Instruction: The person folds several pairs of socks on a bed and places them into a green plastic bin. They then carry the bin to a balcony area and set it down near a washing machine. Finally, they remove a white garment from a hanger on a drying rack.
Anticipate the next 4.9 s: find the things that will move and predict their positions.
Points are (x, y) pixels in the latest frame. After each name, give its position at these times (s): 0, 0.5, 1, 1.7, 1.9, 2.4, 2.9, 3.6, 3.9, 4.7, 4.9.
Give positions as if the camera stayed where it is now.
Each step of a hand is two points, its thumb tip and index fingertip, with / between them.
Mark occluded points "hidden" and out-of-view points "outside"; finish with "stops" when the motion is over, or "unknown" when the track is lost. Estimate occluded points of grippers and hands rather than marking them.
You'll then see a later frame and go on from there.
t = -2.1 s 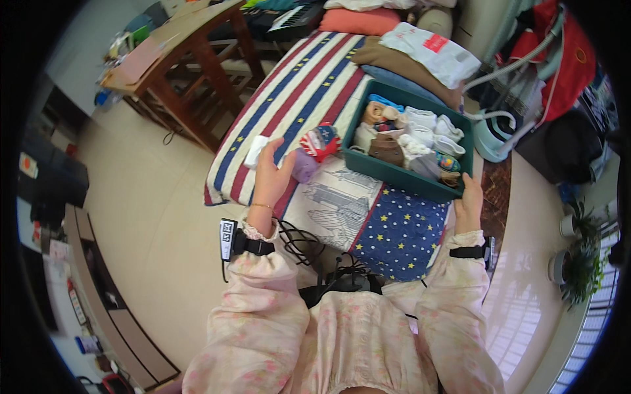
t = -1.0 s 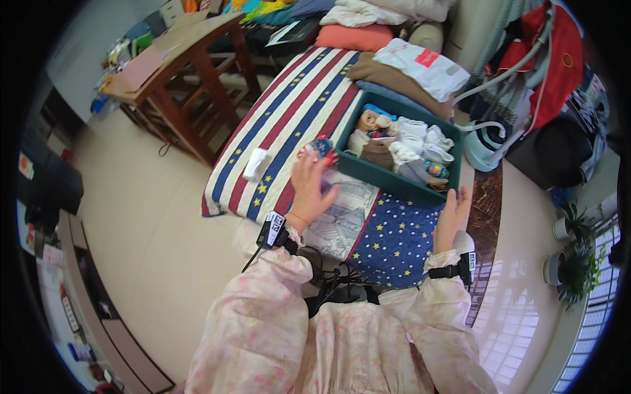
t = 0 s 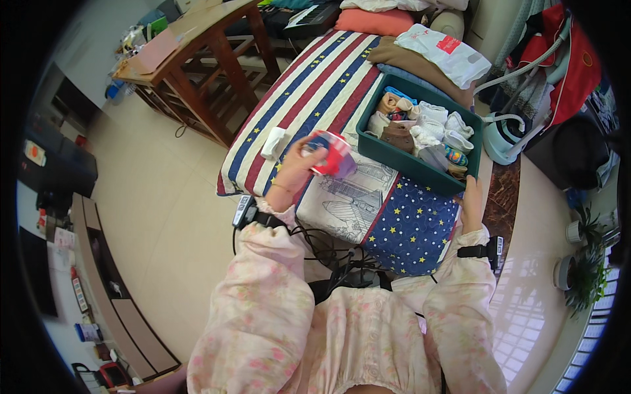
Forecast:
green plastic bin of folded light socks: (420, 135) (419, 136) (411, 154) (402, 174) (402, 173) (456, 158) hidden hidden hidden hidden hidden
red, white and blue patterned socks: (328, 154) (356, 192) (328, 128) (355, 177) (356, 179) (343, 124) hidden hidden hidden hidden hidden
folded purple socks: (345, 167) (350, 170) (352, 149) (355, 120) (350, 124) outside hidden hidden hidden hidden hidden
left hand: (321, 148)/(318, 137) (359, 203)/(355, 177) (317, 123)/(324, 112) (357, 192)/(337, 169) (357, 196)/(337, 171) (329, 120)/(337, 122) unknown
right hand: (469, 175)/(464, 173) (464, 177)/(461, 171) (458, 203)/(450, 191) (458, 197)/(460, 193) (455, 199)/(458, 195) (506, 210)/(505, 204) unknown

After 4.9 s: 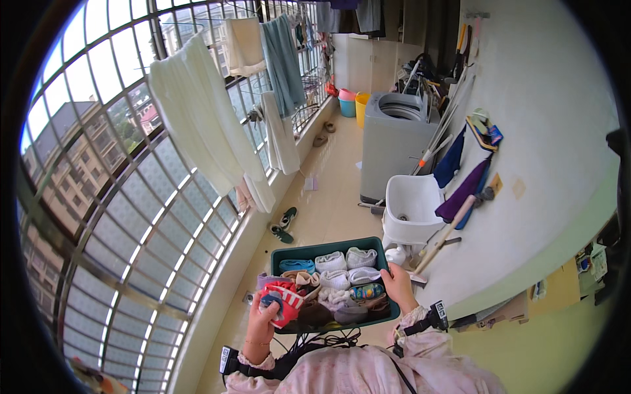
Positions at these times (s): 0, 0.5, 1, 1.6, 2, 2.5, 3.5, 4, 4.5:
green plastic bin of folded light socks: (333, 285) (350, 176) (352, 118) (367, 99) (371, 86) (379, 83) (395, 82) (400, 84) (414, 83)
red, white and blue patterned socks: (282, 302) (314, 167) (326, 113) (352, 92) (358, 80) (371, 77) (383, 74) (390, 74) (401, 79)
folded purple socks: (268, 282) (311, 152) (323, 104) (354, 87) (361, 77) (374, 75) hidden hidden hidden
left hand: (275, 302)/(272, 285) (310, 163)/(311, 161) (324, 108)/(323, 110) (351, 88)/(352, 89) (357, 77)/(358, 80) (371, 74)/(373, 78) (383, 71)/(385, 74) (390, 72)/(392, 74) (401, 76)/(404, 80)
right hand: (381, 270)/(383, 267) (387, 182)/(391, 182) (378, 120)/(381, 121) (384, 102)/(388, 103) (380, 91)/(385, 92) (386, 88)/(391, 88) (408, 85)/(409, 85) (415, 89)/(417, 89) (402, 85)/(405, 84)

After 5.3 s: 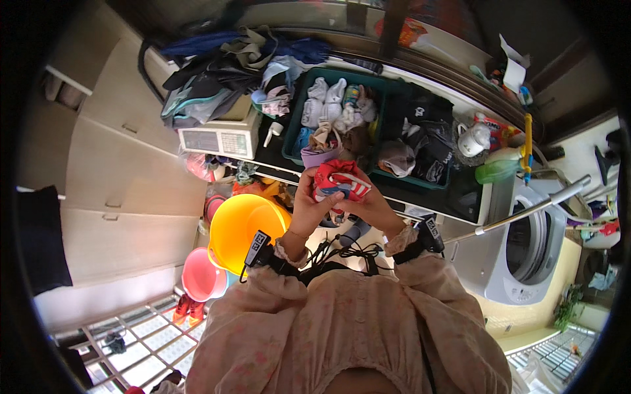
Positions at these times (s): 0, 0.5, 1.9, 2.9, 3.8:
red, white and blue patterned socks: (341, 182) (388, 199) (417, 173) (419, 184) (454, 178)
folded purple socks: (318, 156) (369, 169) (380, 147) (402, 172) (449, 162)
left hand: (339, 194)/(325, 170) (372, 195)/(370, 184) (397, 169)/(390, 163) (396, 169)/(401, 164) (392, 174)/(401, 160)
right hand: (341, 199)/(340, 167) (389, 207)/(387, 188) (432, 172)/(422, 158) (419, 196)/(420, 161) (457, 178)/(460, 161)

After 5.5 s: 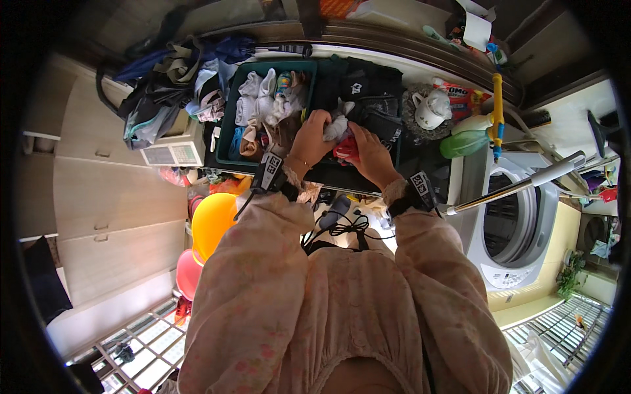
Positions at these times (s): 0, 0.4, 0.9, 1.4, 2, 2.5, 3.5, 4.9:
red, white and blue patterned socks: (347, 149) (344, 144) (332, 149) (322, 147) (323, 144) (325, 142) (321, 143) (315, 138)
folded purple socks: hidden (345, 130) (332, 131) (321, 132) (322, 128) stops
bundle of gray, black and white socks: (334, 127) (326, 131) (257, 145) (269, 171) (270, 181) (300, 175) (362, 142) (368, 140)
left hand: (333, 137)/(327, 119) (328, 141)/(318, 118) (246, 154)/(240, 136) (256, 178)/(248, 157) (259, 191)/(252, 172) (286, 182)/(278, 158) (344, 174)/(336, 152) (344, 172)/(345, 144)
right hand: (347, 155)/(352, 121) (344, 152)/(351, 120) (335, 159)/(339, 128) (327, 146)/(325, 124) (311, 149)/(312, 135) (326, 146)/(333, 123) (358, 153)/(368, 129) (371, 147)/(374, 133)

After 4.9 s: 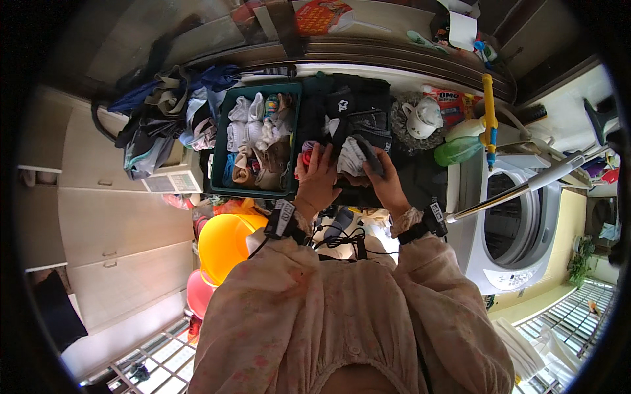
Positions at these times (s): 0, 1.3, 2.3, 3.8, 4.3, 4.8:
left hand: (340, 191)/(338, 162) (318, 205)/(313, 168) (330, 198)/(330, 176) (326, 196)/(323, 176) (324, 200)/(322, 173) (336, 182)/(321, 150)
right hand: (362, 165)/(365, 149) (338, 199)/(336, 171) (357, 198)/(342, 175) (353, 196)/(349, 174) (333, 181)/(325, 161) (327, 182)/(322, 160)

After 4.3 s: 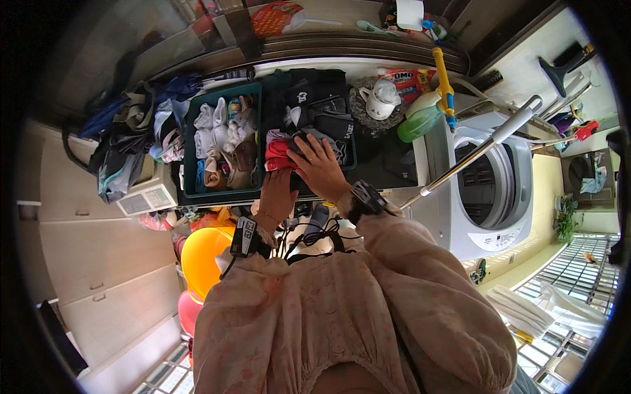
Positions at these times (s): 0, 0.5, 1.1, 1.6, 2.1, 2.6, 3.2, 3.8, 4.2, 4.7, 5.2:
off-white towel: hidden hidden (463, 333) (463, 333) (463, 333) (463, 333) (463, 333) (463, 333) (468, 347) (475, 347) (495, 349)
left hand: (296, 192)/(290, 166) (306, 172)/(287, 143) (301, 215)/(294, 196) (322, 267)/(319, 262) (362, 300)/(363, 291) (440, 299)/(440, 297) (488, 286)/(489, 279) (511, 284)/(511, 280) (522, 287)/(521, 287) (528, 272)/(526, 275) (530, 277)/(528, 283)
right hand: (302, 172)/(292, 153) (297, 174)/(289, 152) (370, 222)/(364, 212) (375, 299)/(375, 295) (390, 316)/(386, 314) (449, 319)/(445, 318) (479, 309)/(475, 308) (505, 306)/(500, 307) (490, 343)/(489, 346) (479, 342)/(475, 344) (511, 290)/(507, 288)

